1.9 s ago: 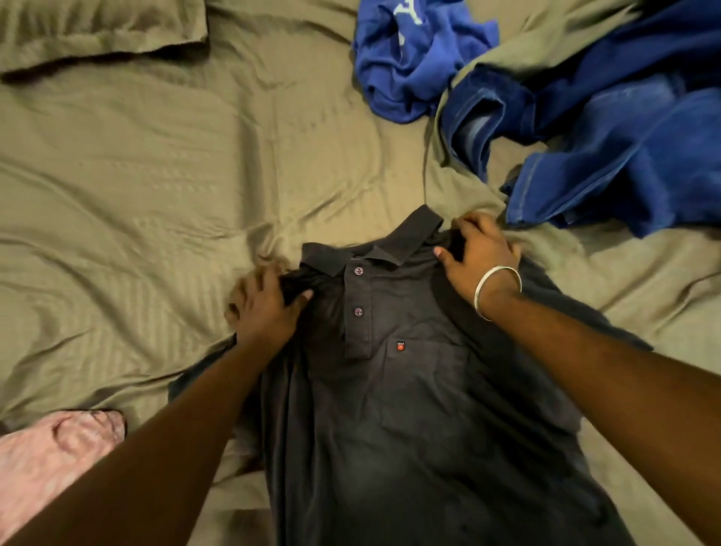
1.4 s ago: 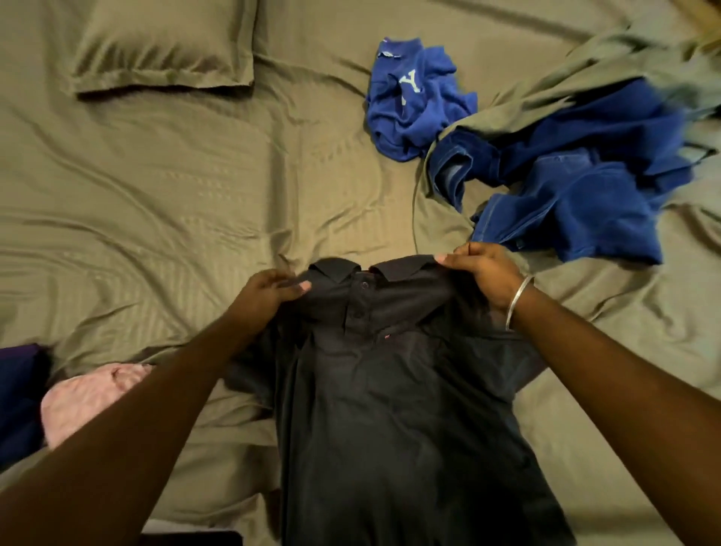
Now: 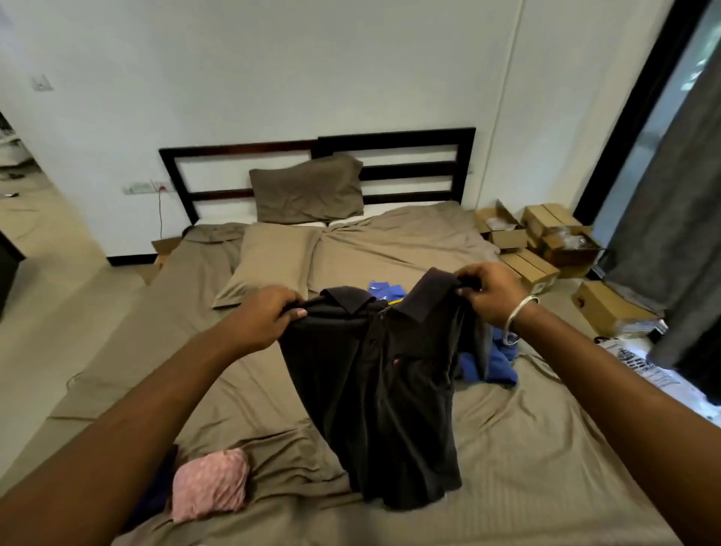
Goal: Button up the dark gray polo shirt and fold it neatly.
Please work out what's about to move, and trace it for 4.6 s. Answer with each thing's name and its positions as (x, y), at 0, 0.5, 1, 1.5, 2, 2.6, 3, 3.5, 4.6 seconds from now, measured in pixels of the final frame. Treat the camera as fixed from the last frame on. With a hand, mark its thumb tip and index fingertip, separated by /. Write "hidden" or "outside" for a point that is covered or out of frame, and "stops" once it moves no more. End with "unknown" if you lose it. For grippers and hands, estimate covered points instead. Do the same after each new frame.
dark gray polo shirt: (389, 383) (351, 429) (451, 477) (482, 511) outside (383, 417) (388, 461) (391, 451) (414, 454)
left hand: (303, 308)/(301, 307) (266, 335)/(256, 330) (273, 363)/(272, 358) (367, 475)/(336, 453) (313, 431)/(327, 434) (312, 366)/(321, 360) (342, 392)/(340, 386) (357, 410)/(352, 397) (455, 406)/(444, 388)
right hand: (461, 290)/(449, 277) (497, 286)/(486, 288) (538, 342)/(536, 322) (582, 382)/(572, 378) (523, 411)/(536, 403) (431, 354)/(427, 351) (411, 395)/(410, 379) (418, 393)/(419, 380) (451, 474)/(457, 484)

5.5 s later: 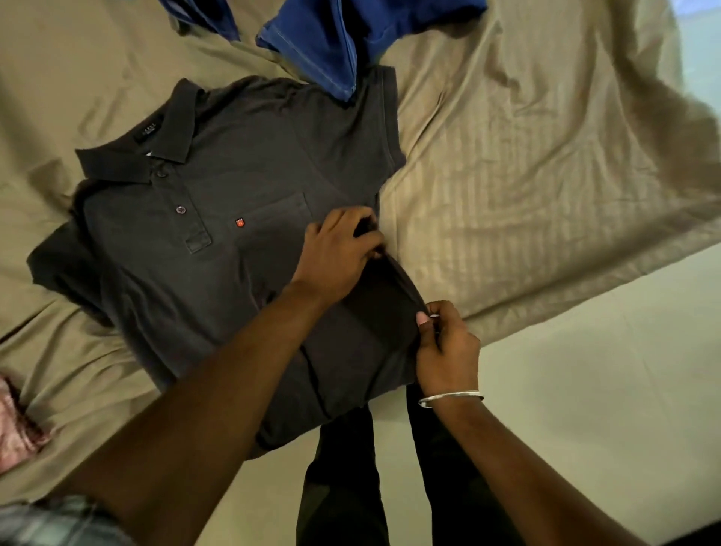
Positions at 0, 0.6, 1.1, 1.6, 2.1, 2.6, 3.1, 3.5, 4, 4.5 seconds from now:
dark gray polo shirt: (254, 270) (268, 258) (265, 256) (247, 285) (253, 297) (262, 309) (250, 301) (252, 281) (244, 277) (245, 280)
left hand: (369, 254)/(380, 243) (380, 230)/(395, 220) (257, 367)/(222, 362) (157, 448)/(170, 441) (188, 483)/(168, 482) (188, 493)/(169, 493) (161, 518)/(143, 515) (161, 433)/(134, 436) (79, 318)/(70, 323) (19, 302)/(32, 299)
right hand: (423, 313)/(421, 315) (456, 331)/(448, 348) (450, 337)/(450, 337) (421, 373)/(438, 361) (443, 372)/(451, 369) (450, 379)/(464, 382) (423, 362)/(433, 340) (362, 339)/(388, 299) (234, 304)/(243, 221) (239, 305)/(246, 221)

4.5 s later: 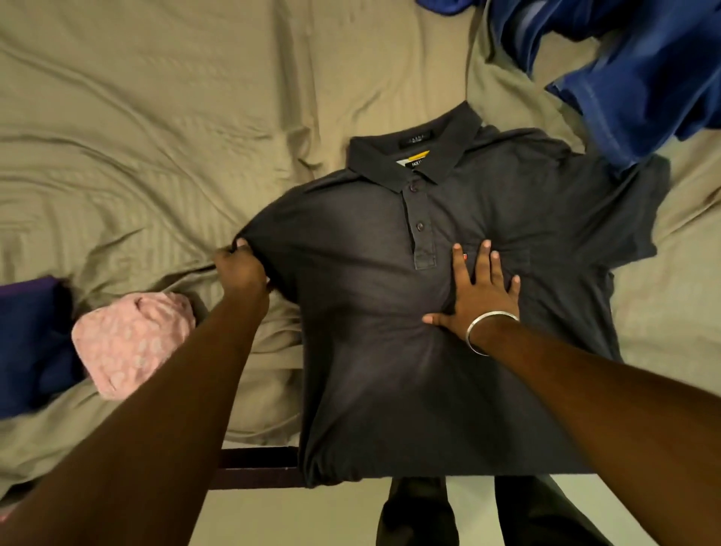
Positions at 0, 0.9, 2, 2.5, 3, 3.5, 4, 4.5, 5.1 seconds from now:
dark gray polo shirt: (445, 298) (444, 302) (555, 314) (578, 301) (570, 288) (577, 288) (528, 291) (529, 295) (540, 291)
left hand: (243, 242)/(245, 242) (263, 271)/(259, 274) (461, 197)/(457, 198) (637, 136)/(660, 136) (637, 199)/(639, 150) (579, 216)/(587, 208) (477, 293)/(494, 249) (501, 435)/(473, 411) (513, 457)/(484, 442)
right hand: (420, 318)/(462, 243) (418, 318)/(459, 244) (442, 313)/(451, 251) (651, 204)/(647, 174) (633, 239)/(637, 226) (545, 311)/(556, 332) (537, 364)/(543, 371) (556, 430)/(550, 398) (629, 431)/(617, 407)

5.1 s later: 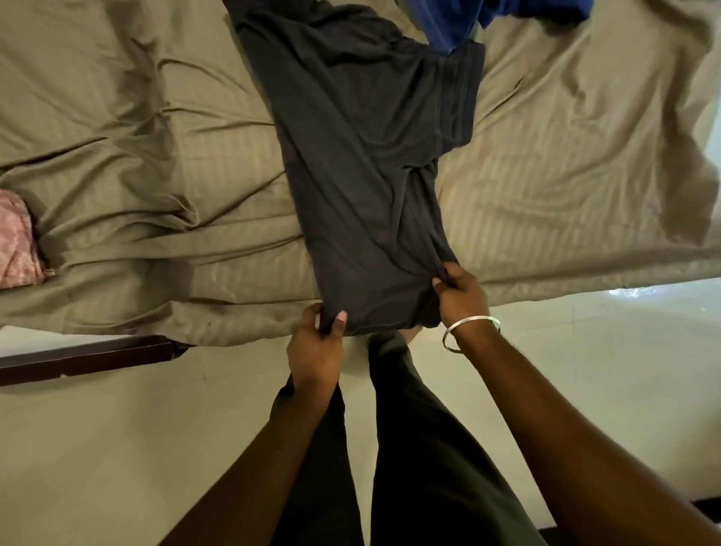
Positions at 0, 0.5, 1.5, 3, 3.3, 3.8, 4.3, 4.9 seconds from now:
dark gray polo shirt: (366, 169) (373, 170) (369, 176) (392, 188) (390, 182) (379, 180) (385, 175) (384, 175)
left hand: (341, 310)/(326, 306) (324, 315)/(319, 310) (319, 327)/(309, 330) (457, 91)/(433, 95) (415, 192)/(419, 147) (414, 183)/(416, 142) (453, 120)/(481, 100) (433, 112)/(447, 116)
right hand: (436, 282)/(434, 268) (418, 304)/(443, 291) (431, 281)/(448, 284) (456, 264)/(456, 263) (455, 271)/(455, 253) (452, 263)/(457, 258) (446, 264)/(451, 258) (447, 249)/(456, 247)

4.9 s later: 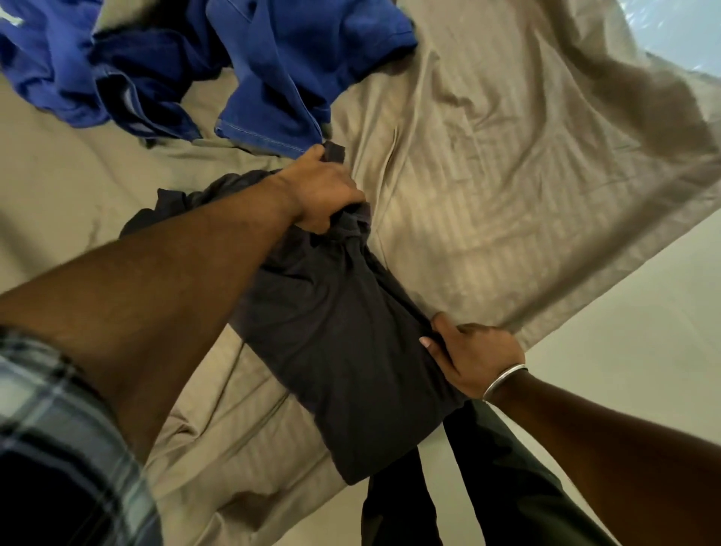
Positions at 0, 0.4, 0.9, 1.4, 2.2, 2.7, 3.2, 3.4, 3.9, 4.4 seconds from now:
dark gray polo shirt: (321, 304) (314, 317) (299, 317) (295, 316) (300, 321) (298, 315) (309, 321) (311, 323) (318, 341) (284, 336)
left hand: (330, 218)/(348, 208) (273, 248)/(292, 234) (274, 321)/(275, 268) (348, 328)/(370, 310) (358, 372)/(355, 350) (365, 491)/(338, 498) (387, 481)/(373, 479) (381, 481)/(372, 463) (412, 522)/(407, 503) (331, 470)/(332, 475)
right hand: (423, 337)/(434, 321) (429, 335)/(440, 327) (418, 375)/(442, 354) (457, 396)/(462, 383) (454, 409)/(464, 392) (462, 415)/(473, 416) (459, 416)/(458, 409) (459, 426)/(458, 417) (462, 462)/(481, 466) (435, 402)/(426, 407)

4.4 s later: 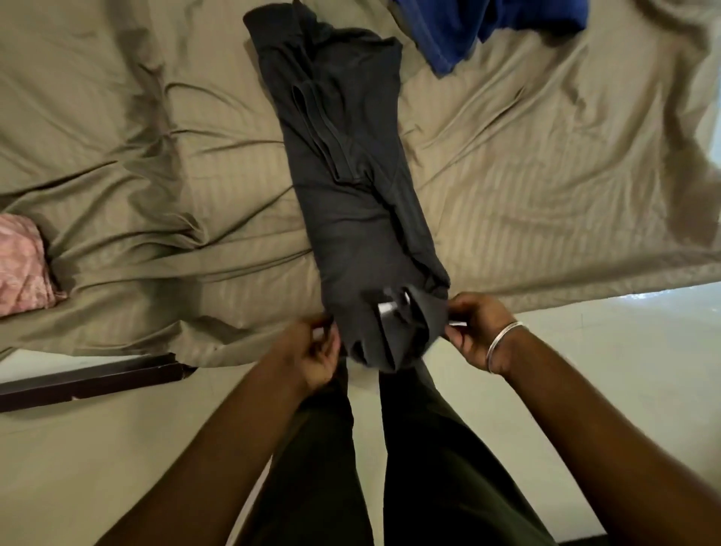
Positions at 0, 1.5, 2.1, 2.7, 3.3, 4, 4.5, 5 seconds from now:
dark gray polo shirt: (355, 191) (354, 181) (347, 137) (343, 165) (334, 140) (334, 152) (320, 161) outside
left hand: (330, 320)/(336, 321) (319, 276)/(319, 269) (337, 194)/(318, 211) (288, 192)/(302, 194) (283, 115)/(269, 132) (279, 129)/(267, 144) (264, 131)/(267, 138) outside
right hand: (443, 309)/(436, 308) (426, 257)/(431, 256) (402, 171)/(410, 187) (418, 161)/(410, 170) (376, 109)/(392, 124) (379, 85)/(380, 87) (347, 124)/(351, 130) outside/(0, 228)

